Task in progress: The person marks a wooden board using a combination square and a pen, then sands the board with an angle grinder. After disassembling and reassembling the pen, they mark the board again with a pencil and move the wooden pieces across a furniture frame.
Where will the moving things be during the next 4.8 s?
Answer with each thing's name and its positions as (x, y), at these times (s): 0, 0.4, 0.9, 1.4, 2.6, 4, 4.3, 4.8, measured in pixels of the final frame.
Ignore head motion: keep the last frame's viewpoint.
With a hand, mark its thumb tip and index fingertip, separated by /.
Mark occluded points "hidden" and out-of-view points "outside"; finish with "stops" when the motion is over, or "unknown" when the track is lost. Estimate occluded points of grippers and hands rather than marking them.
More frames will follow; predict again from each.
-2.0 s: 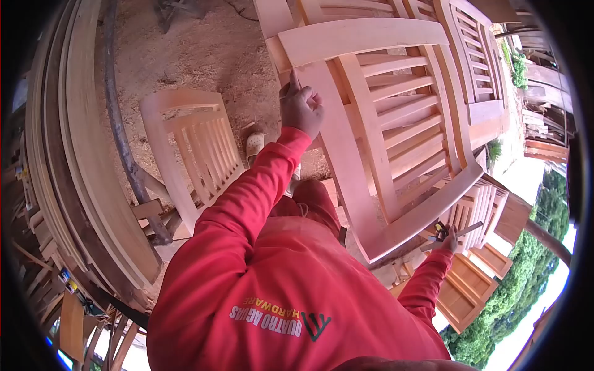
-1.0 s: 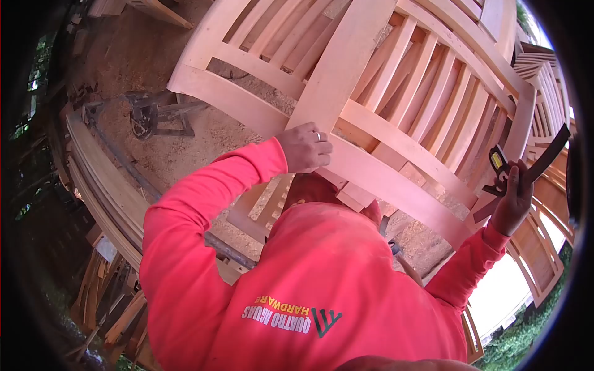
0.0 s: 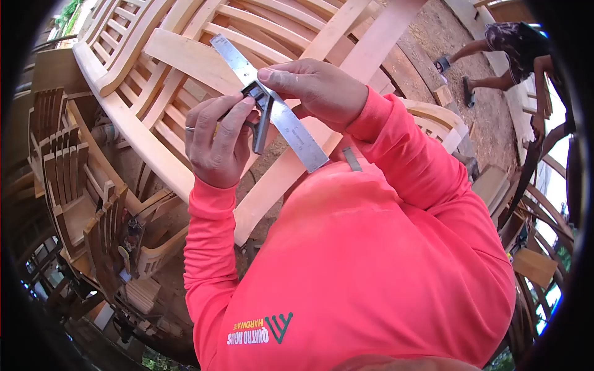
metal combination square: (265, 100) (274, 90) (322, 116) (307, 160) (312, 153) stops
clear ballpoint pen with black end cap: hidden hidden (440, 321) (365, 198) (353, 159) (338, 154) (329, 179) (350, 139)
left hand: (245, 115)/(249, 99) (250, 66)/(257, 60) (321, 106)/(320, 97) (291, 157)/(291, 162) (295, 150)/(319, 149) stops
right hand: (261, 73)/(254, 95) (513, 306)/(517, 276) (437, 299)/(436, 288) (357, 193)/(353, 189) (348, 150)/(345, 141) (337, 146)/(340, 141) (324, 171)/(325, 166) (340, 139)/(335, 141)

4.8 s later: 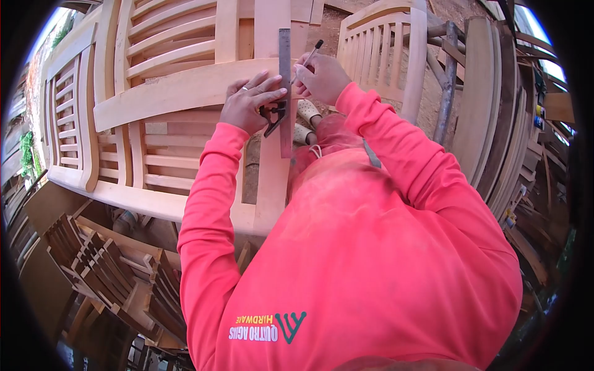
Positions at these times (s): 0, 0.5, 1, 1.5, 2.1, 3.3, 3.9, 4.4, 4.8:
clear ballpoint pen with black end cap: (307, 61) (307, 72) (308, 78) (344, 106) (369, 63) outside stops
right hand: (297, 67)/(295, 74) (292, 79)/(295, 81) (292, 83)/(294, 84) (316, 115)/(319, 122) (353, 60)/(348, 60) (326, 0)/(328, 3) (320, 5)/(320, 7) (321, 4)/(320, 7) (321, 1)/(323, 1)

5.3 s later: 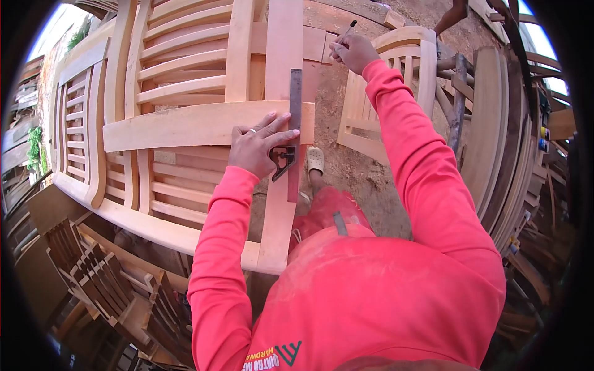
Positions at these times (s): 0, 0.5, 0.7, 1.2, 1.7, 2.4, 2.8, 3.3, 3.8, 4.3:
clear ballpoint pen with black end cap: (343, 39) (369, 49) (383, 54) (381, 63) (337, 37) (337, 39) (341, 62) (327, 111) (323, 133) (319, 136)
right hand: (331, 44)/(333, 48) (364, 55)/(343, 57) (376, 62)/(354, 64) (360, 63)/(356, 68) (330, 39)/(332, 42) (329, 40)/(331, 42) (327, 70)/(325, 71) (312, 113)/(310, 111) (309, 133)/(307, 131) (308, 144)/(306, 142)

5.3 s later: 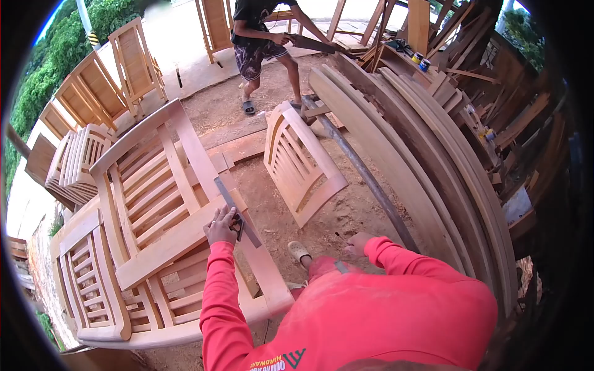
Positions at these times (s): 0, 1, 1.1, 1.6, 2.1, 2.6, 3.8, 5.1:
metal combination square: (238, 215) (239, 237) (237, 239) (244, 242) (234, 267) (235, 268) (236, 309) (236, 309)
clear ballpoint pen with black end cap: (349, 245) (336, 198) (341, 193) (332, 201) (306, 200) (289, 225) outside outside
left hand: (233, 227)/(235, 210) (249, 248)/(243, 229) (248, 248)/(240, 230) (251, 256)/(244, 247) (247, 276)/(234, 274) (247, 284)/(231, 279) outside outside
right hand: (346, 250)/(350, 248) (343, 212)/(342, 207) (346, 207)/(348, 202) (336, 210)/(339, 208) (311, 211)/(314, 208) (301, 240)/(302, 241) outside outside

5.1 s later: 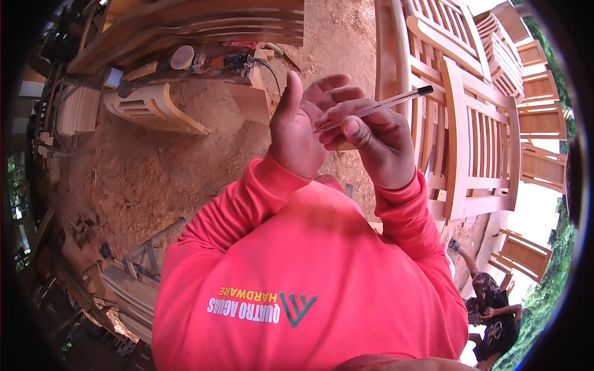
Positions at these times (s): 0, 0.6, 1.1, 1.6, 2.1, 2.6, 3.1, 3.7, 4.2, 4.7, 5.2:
clear ballpoint pen with black end cap: (373, 109) (395, 136) (384, 141) (325, 117) (323, 110) (382, 111) (380, 122) (467, 144) (441, 144) (432, 142) (429, 140)
thin pen ink refill: hidden hidden hidden hidden hidden hidden hidden (352, 113) (332, 136) (309, 117) (308, 115)
left hand: (279, 76)/(341, 78) (344, 140)/(330, 131) (330, 108)/(329, 123) (285, 102)/(288, 122) (279, 96)/(283, 125) (300, 99)/(308, 112) (316, 119)/(318, 116) (289, 113)/(287, 105) (273, 114)/(274, 102) (265, 110)/(267, 99) (271, 115)/(275, 104)
right hand: (348, 124)/(333, 120) (385, 139)/(383, 131) (365, 140)/(369, 131) (316, 119)/(308, 109) (297, 119)/(307, 93) (359, 114)/(390, 89) (361, 123)/(389, 105) (467, 143)/(474, 136) (429, 140)/(435, 127) (418, 138)/(419, 126) (422, 140)/(421, 122)

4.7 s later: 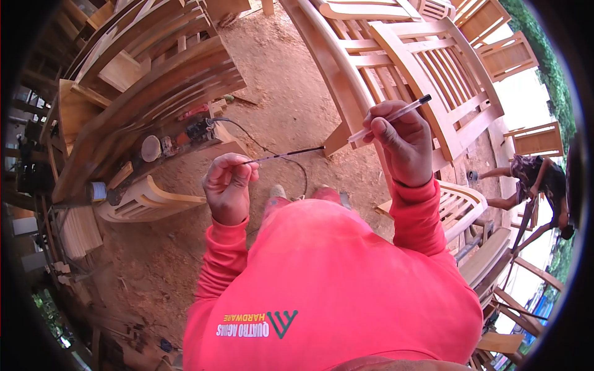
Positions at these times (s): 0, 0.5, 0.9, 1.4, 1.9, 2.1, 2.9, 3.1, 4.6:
clear ballpoint pen with black end cap: (390, 119) (386, 119) (384, 120) (357, 135) (347, 141) (347, 143) (381, 262) (372, 226) (422, 268)
thin pen ink refill: (282, 155) (281, 152) (291, 144) (300, 147) (315, 150) (315, 156) (314, 251) (310, 234) (328, 248)
left hand: (245, 168)/(241, 158) (252, 168)/(250, 158) (256, 167)/(254, 156) (258, 171)/(252, 162) (273, 178)/(266, 167) (279, 175)/(273, 166) (294, 196)/(289, 186) (292, 188)/(288, 178) (305, 198)/(298, 187)
right hand: (377, 123)/(373, 111) (380, 124)/(372, 107) (373, 128)/(366, 112) (346, 148)/(338, 131) (339, 150)/(329, 137) (334, 160)/(328, 149) (339, 269)/(324, 264) (324, 243)/(316, 233) (365, 294)/(342, 284)

